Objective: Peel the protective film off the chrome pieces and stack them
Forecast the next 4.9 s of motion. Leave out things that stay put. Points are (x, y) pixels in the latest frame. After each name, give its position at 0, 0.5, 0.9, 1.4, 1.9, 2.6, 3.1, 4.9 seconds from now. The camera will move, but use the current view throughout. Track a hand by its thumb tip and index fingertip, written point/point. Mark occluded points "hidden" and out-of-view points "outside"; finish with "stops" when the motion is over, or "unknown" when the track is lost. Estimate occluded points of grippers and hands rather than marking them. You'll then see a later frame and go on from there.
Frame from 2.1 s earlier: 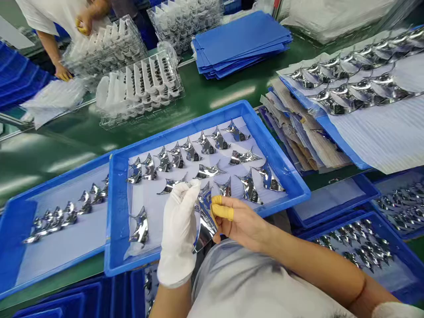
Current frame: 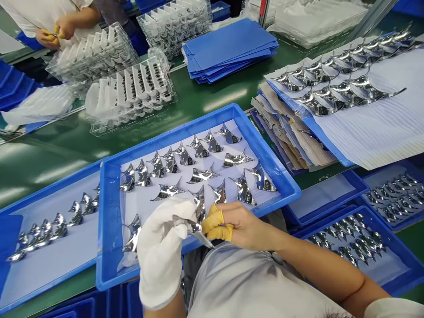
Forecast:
curved chrome piece: (192, 229) (195, 228) (183, 230) (134, 233) (148, 232) stops
curved chrome piece: (168, 191) (168, 191) (168, 191) (168, 191) (169, 190) (187, 221) (193, 214) (193, 223)
right hand: (207, 235)/(206, 243) (202, 227)/(210, 228) (197, 220)/(200, 225) (201, 205)/(199, 206) (204, 205)/(199, 206) (199, 221)/(196, 229) (207, 227)/(202, 233) (201, 218)/(210, 224)

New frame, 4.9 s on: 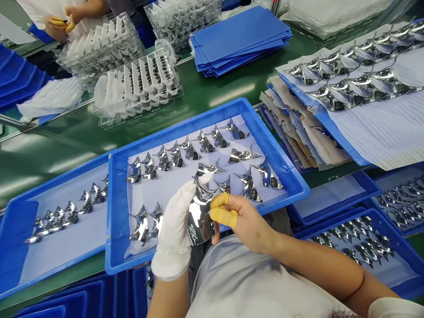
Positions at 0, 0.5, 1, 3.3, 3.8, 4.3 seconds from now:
curved chrome piece: (201, 216) (205, 218) (203, 220) (176, 223) stops
curved chrome piece: (199, 195) (199, 195) (199, 195) (199, 195) (206, 205) (205, 211)
right hand: (208, 212)/(216, 219) (204, 224)/(210, 224) (209, 228)/(214, 228) (219, 192)/(214, 190) (219, 190)/(213, 190) (210, 216)/(213, 216)

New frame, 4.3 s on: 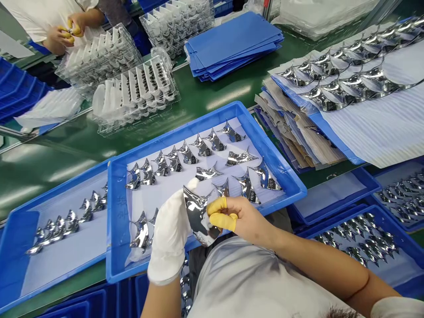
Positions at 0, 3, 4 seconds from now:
curved chrome piece: (201, 216) (197, 229) (196, 223)
left hand: (182, 200)/(190, 185) (185, 204)/(202, 189) (182, 225)/(182, 210)
right hand: (206, 221)/(210, 221) (201, 240)/(209, 245) (211, 228)/(211, 237)

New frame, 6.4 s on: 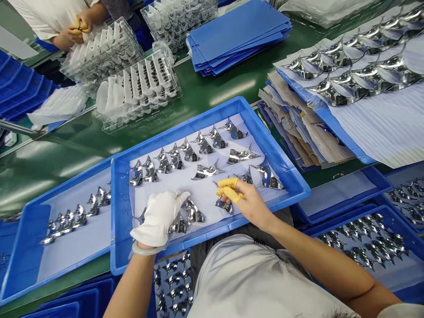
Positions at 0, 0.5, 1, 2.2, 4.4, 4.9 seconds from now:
curved chrome piece: (225, 204) (225, 200) (212, 218) (217, 202) (348, 82) (333, 92)
curved chrome piece: (208, 170) (208, 170) (208, 170) (208, 170) (216, 164) (214, 194)
right hand: (224, 188)/(219, 186) (241, 176)/(236, 173) (218, 207)/(218, 222) (231, 212)/(225, 211) (338, 89)/(332, 86) (233, 188)/(224, 190)

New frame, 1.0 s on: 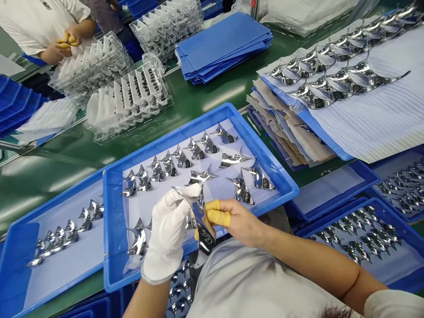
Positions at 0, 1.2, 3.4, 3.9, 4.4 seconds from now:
curved chrome piece: (201, 223) (210, 206) (319, 88) (308, 97) (308, 97)
curved chrome piece: (201, 176) (201, 176) (209, 169) (206, 199) (206, 204)
left hand: (191, 198)/(191, 191) (191, 198)/(192, 187) (214, 176)/(215, 172) (184, 186)/(189, 180) unknown
right hand: (207, 212)/(209, 227) (221, 215)/(215, 215) (311, 94)/(308, 91) (222, 192)/(214, 194) (214, 206)/(216, 208)

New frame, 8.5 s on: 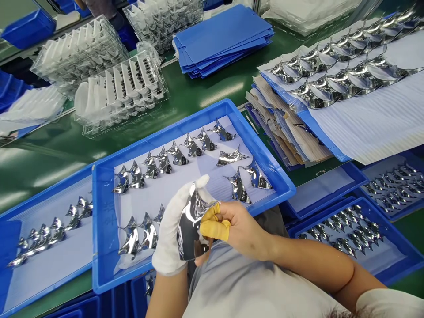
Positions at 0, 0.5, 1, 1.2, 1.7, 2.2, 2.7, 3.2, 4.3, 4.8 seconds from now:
curved chrome piece: (193, 225) (198, 217) (188, 213) (198, 217) (200, 215) (198, 216) (199, 214) (196, 207) hidden hidden
curved chrome piece: (238, 187) (238, 187) (238, 187) (238, 187) (238, 187) (238, 187) (238, 187) (237, 186) (196, 209) (203, 212)
left hand: (190, 197)/(202, 185) (194, 229)/(182, 210) (177, 206)/(175, 190) (181, 194)/(184, 182) unknown
right hand: (197, 231)/(204, 231) (204, 225)/(211, 227) (205, 230)/(202, 232) (204, 218)/(209, 222) (205, 209)/(209, 212) (204, 216)/(209, 221) (204, 205)/(207, 213) (234, 181)/(232, 182) (213, 220)/(203, 222) (212, 213)/(216, 214)

